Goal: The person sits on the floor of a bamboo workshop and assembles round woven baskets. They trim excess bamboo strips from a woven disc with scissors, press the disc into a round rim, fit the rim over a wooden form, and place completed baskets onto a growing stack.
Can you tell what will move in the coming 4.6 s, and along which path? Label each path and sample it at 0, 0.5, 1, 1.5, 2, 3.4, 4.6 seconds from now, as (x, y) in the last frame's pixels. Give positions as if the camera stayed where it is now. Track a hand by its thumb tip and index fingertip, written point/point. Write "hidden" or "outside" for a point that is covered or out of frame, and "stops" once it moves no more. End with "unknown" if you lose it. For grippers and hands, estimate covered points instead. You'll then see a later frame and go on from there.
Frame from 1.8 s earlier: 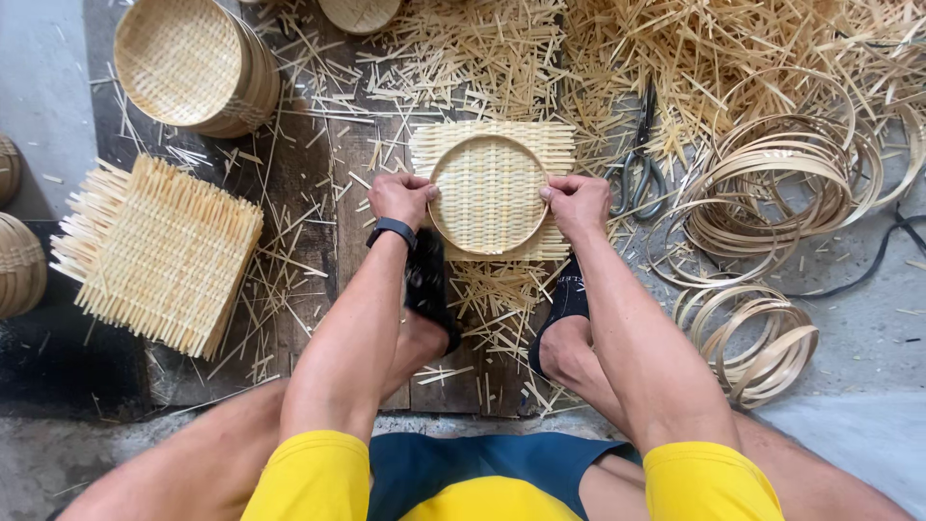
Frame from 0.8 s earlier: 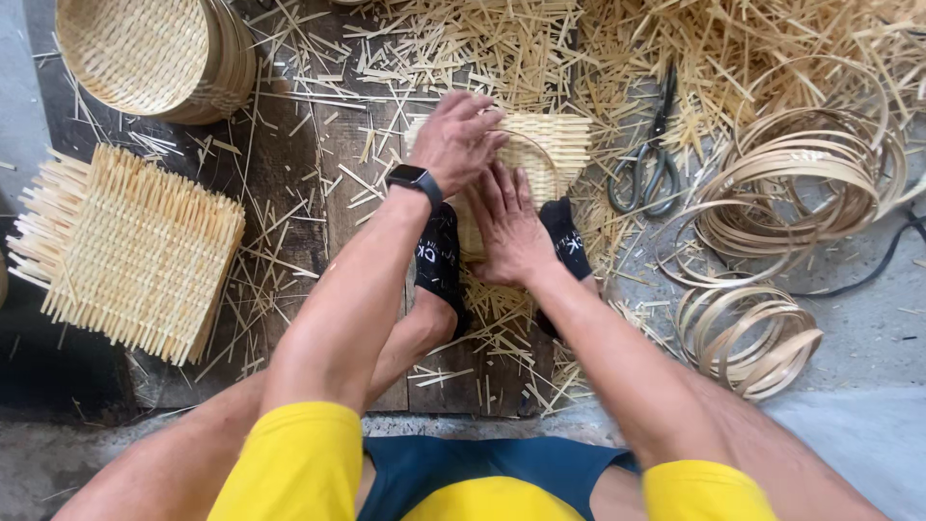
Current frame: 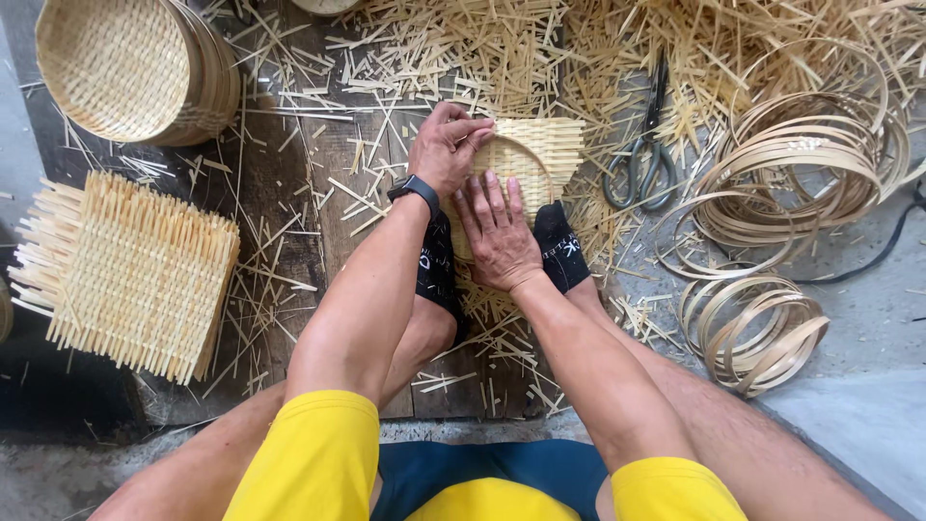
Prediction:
woven bamboo mat (basket disc): (506, 188) (503, 187) (485, 212) (477, 212) (508, 185) (482, 199) (482, 202)
round wooden form: hidden hidden hidden hidden (507, 211) (482, 202) (484, 204)
large metal scissors: (645, 145) (645, 145) (645, 145) (645, 145) (645, 145) (573, 263) (575, 188)
left hand: (490, 133)/(491, 120) (488, 138)/(489, 128) (482, 141)/(473, 151) (475, 134)/(454, 149) (487, 173)/(481, 151) (514, 229)/(475, 170) (505, 245)/(492, 173)
right hand: (470, 238)/(460, 187) (470, 248)/(469, 185) (500, 146)/(498, 153) (502, 133)/(504, 172) (714, 134)/(747, 138) (541, 247)/(547, 262) (597, 195)/(611, 188)

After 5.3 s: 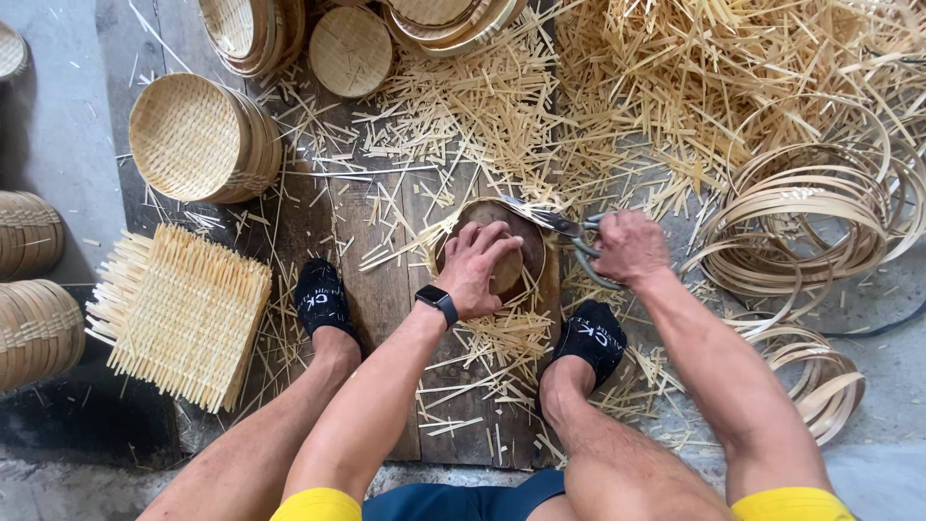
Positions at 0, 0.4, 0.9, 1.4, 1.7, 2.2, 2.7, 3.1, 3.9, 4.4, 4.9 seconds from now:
woven bamboo mat (basket disc): (489, 252) (489, 256) (487, 258) (487, 254) (489, 253) (492, 256) (491, 253) (499, 255) (477, 257) (470, 253) (469, 252)
round wooden form: (492, 253) (492, 259) (488, 260) (488, 256) (490, 258) (494, 257) (491, 255) (499, 256) (478, 260) (472, 255) (470, 254)
large metal scissors: (573, 232) (578, 238) (575, 237) (578, 235) (572, 234) (569, 233) (582, 234) (579, 244) (547, 227) (552, 229) (574, 220)
left hand: (493, 303)/(519, 239) (498, 302)/(525, 252) (503, 295)/(511, 237) (518, 292)/(493, 225) (508, 293)/(503, 224) (514, 294)/(509, 227) (506, 296)/(520, 233) (525, 289)/(518, 226) (473, 302)/(511, 243) (474, 297)/(509, 237) (466, 298)/(510, 260)
right hand: (596, 238)/(615, 234) (598, 243)/(619, 236) (602, 238)/(618, 233) (606, 243)/(622, 237) (597, 245)/(611, 235) (596, 246)/(611, 233) (596, 254)/(623, 236) (600, 257)/(619, 251) (578, 247)/(585, 227) (584, 246)/(594, 232) (589, 237)/(600, 234)

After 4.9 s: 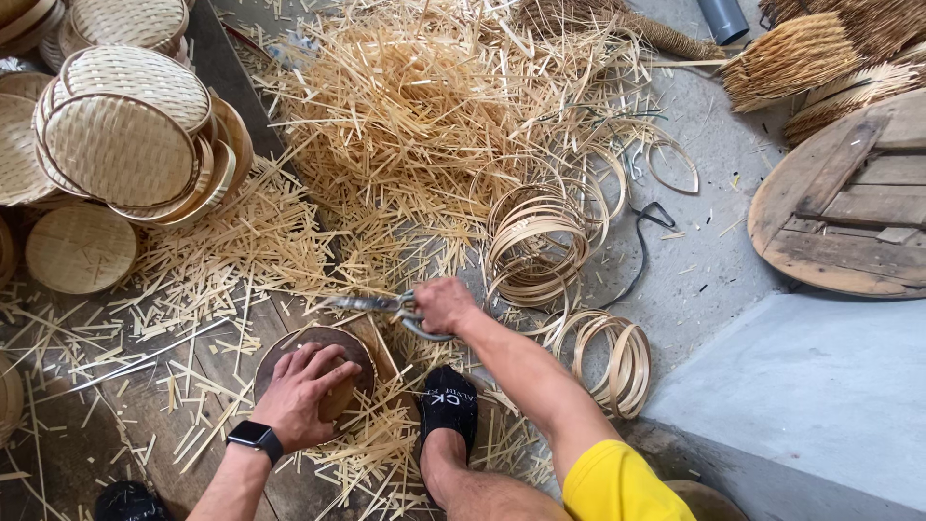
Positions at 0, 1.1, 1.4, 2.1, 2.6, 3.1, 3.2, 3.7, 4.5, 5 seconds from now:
woven bamboo mat (basket disc): (314, 378) (334, 391) (333, 391) (329, 397) (327, 396) (329, 382) (328, 380) (325, 381) (321, 350) (286, 361)
round wooden form: (315, 379) (336, 395) (336, 395) (334, 400) (330, 396) (332, 385) (332, 383) (330, 383) (339, 360) (361, 376)
large metal scissors: (394, 305) (436, 275) stops
left hand: (330, 424)/(358, 365) (329, 335)/(318, 330) (345, 334)/(322, 331) (277, 384)/(264, 386) (272, 381)/(265, 387) (304, 410)/(312, 411) (304, 405)/(310, 404) (313, 417)/(312, 414) (284, 336)/(281, 334) (224, 337)/(239, 347)
right hand: (420, 311)/(428, 303) (359, 355)/(373, 353) (359, 357)/(367, 347) (372, 371)/(382, 362) (366, 356)/(374, 353) (372, 372)/(381, 377) (369, 371)/(374, 375) (367, 382)/(369, 383) (306, 372)/(360, 338) (363, 374)/(347, 345)

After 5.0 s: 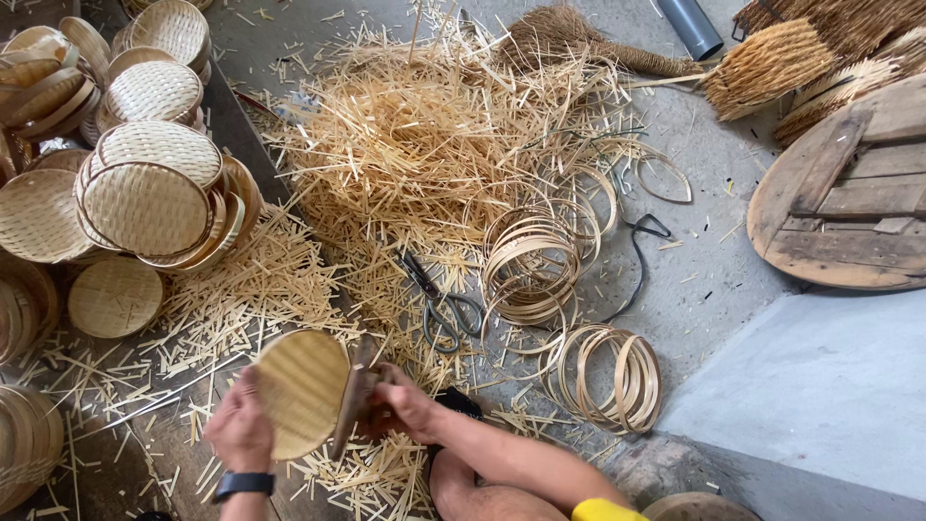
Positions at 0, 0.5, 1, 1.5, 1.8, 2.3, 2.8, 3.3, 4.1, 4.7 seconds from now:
woven bamboo mat (basket disc): (301, 394) (225, 426) (305, 405) (305, 404) (315, 373) (324, 364) (337, 360) (355, 354) outside outside
round wooden form: (359, 397) (342, 385) (364, 393) stops
left hand: (242, 373)/(257, 383) (134, 424)/(141, 422) (242, 384)/(241, 387) (387, 401)/(350, 371) (365, 414)/(356, 393) (344, 436)/(352, 403) (383, 418)/(365, 391) (330, 426)/(349, 400) (37, 458)/(48, 444) (46, 467)/(63, 450)
right hand: (371, 400)/(357, 374) (381, 355)/(368, 376) (377, 388)/(390, 403) (441, 313)/(441, 304) (415, 417)/(420, 417) (422, 409)/(422, 399) (451, 377)/(455, 376) (455, 376)/(458, 371) (472, 365)/(476, 362) (469, 366)/(474, 361)

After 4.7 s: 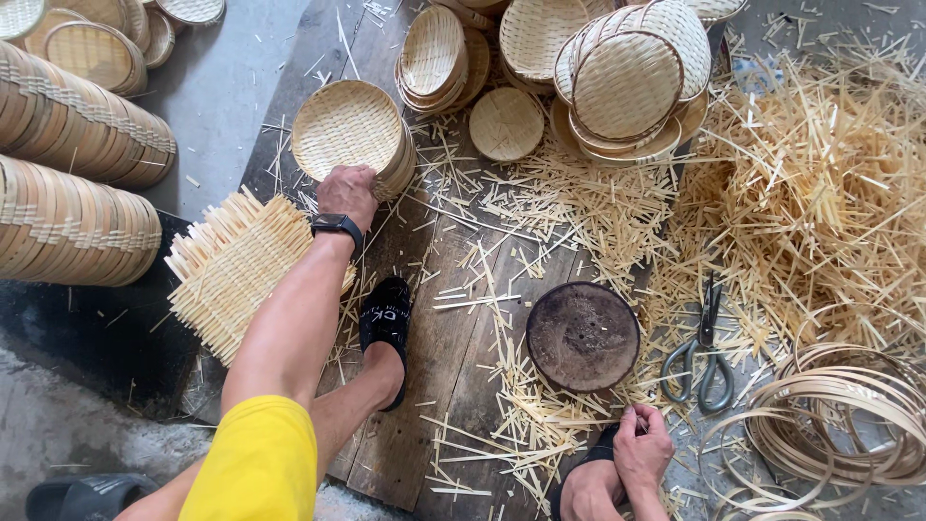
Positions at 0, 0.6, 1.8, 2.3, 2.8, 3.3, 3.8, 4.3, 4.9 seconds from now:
woven bamboo mat (basket disc): (346, 130) (347, 129) (383, 138) (388, 150) (385, 144) (383, 143) (375, 139) (368, 136) (342, 127)
left hand: (361, 185)/(373, 183) (361, 181)/(376, 168) (327, 144)/(298, 142) (333, 156)/(327, 145) (334, 148)/(331, 137) (310, 152)/(332, 153) (310, 142)/(332, 148) (305, 137)/(325, 143) (339, 327)/(314, 284)
right hand: (629, 408)/(635, 409) (626, 408)/(631, 408) (481, 159)/(489, 140) (447, 130)/(447, 127) (443, 130)/(442, 126) (453, 127)/(444, 145) (439, 135)/(431, 133) (433, 131)/(430, 133) (685, 391)/(696, 380)

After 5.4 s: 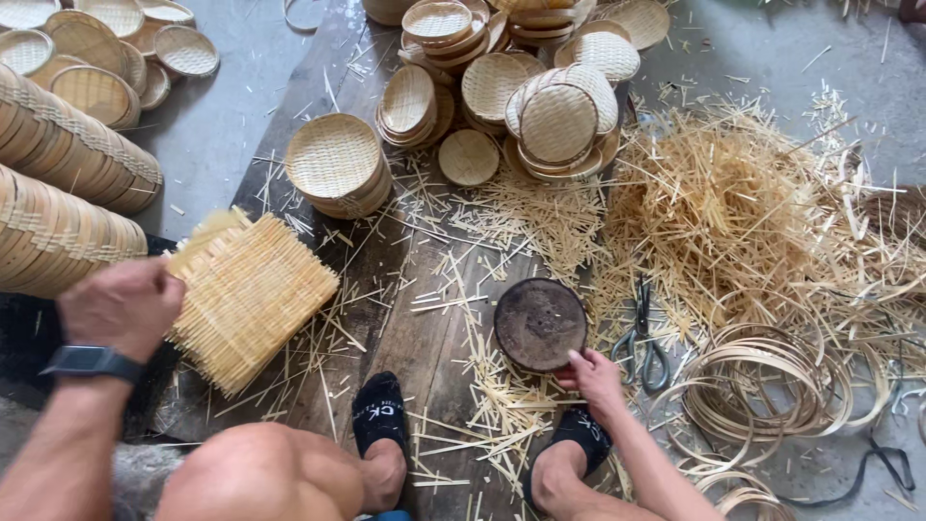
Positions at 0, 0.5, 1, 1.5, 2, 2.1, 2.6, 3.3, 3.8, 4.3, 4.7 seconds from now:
square woven bamboo mat: (210, 253) (517, 281) (526, 323) (520, 321) (533, 319) stops
bamboo rim ring: hidden hidden hidden hidden (735, 392) (737, 389) (684, 363) (579, 408) (576, 310) (562, 329) (555, 331)
left hand: (174, 271)/(164, 283) (499, 336)/(521, 328) (473, 322)/(461, 307) (460, 325)/(442, 304) (449, 294)/(410, 261) (455, 289)/(420, 255) (634, 368)/(654, 338) (539, 260)/(532, 326) (514, 237)/(534, 264) (517, 247)/(499, 271) (519, 257)/(508, 280)
right hand: (571, 351)/(571, 348) (606, 341)/(574, 337) (559, 348)/(562, 342) (553, 346)/(562, 341) (667, 383)/(674, 397) (678, 373)/(673, 377) (701, 411)/(713, 380) (548, 324)/(558, 328) (651, 276)/(638, 264) (647, 289)/(656, 335) (637, 297)/(627, 332)

